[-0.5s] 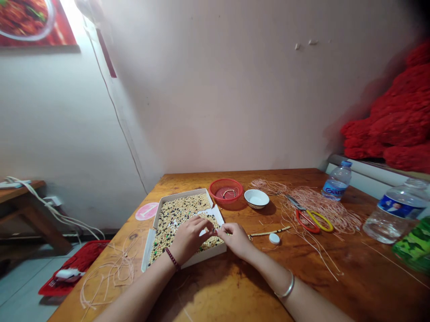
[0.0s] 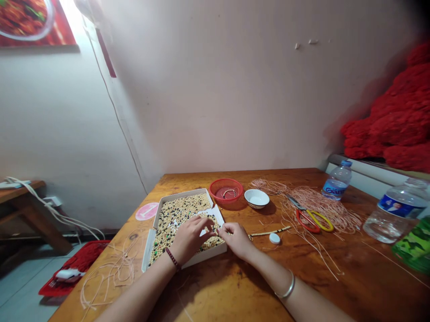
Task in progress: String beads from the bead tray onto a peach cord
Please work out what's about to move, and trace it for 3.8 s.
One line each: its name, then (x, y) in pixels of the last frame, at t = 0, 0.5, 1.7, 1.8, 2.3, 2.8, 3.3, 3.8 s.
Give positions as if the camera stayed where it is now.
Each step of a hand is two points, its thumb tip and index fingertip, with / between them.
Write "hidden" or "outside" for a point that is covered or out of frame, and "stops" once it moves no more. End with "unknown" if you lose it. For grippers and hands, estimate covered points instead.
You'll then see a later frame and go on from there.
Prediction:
right hand: (218, 229)/(227, 239) (218, 229)/(226, 239) (218, 230)/(226, 239) (218, 230)/(226, 239) (218, 232)/(225, 241) (216, 232)/(217, 235) (218, 229)/(221, 234) (219, 230)/(224, 234)

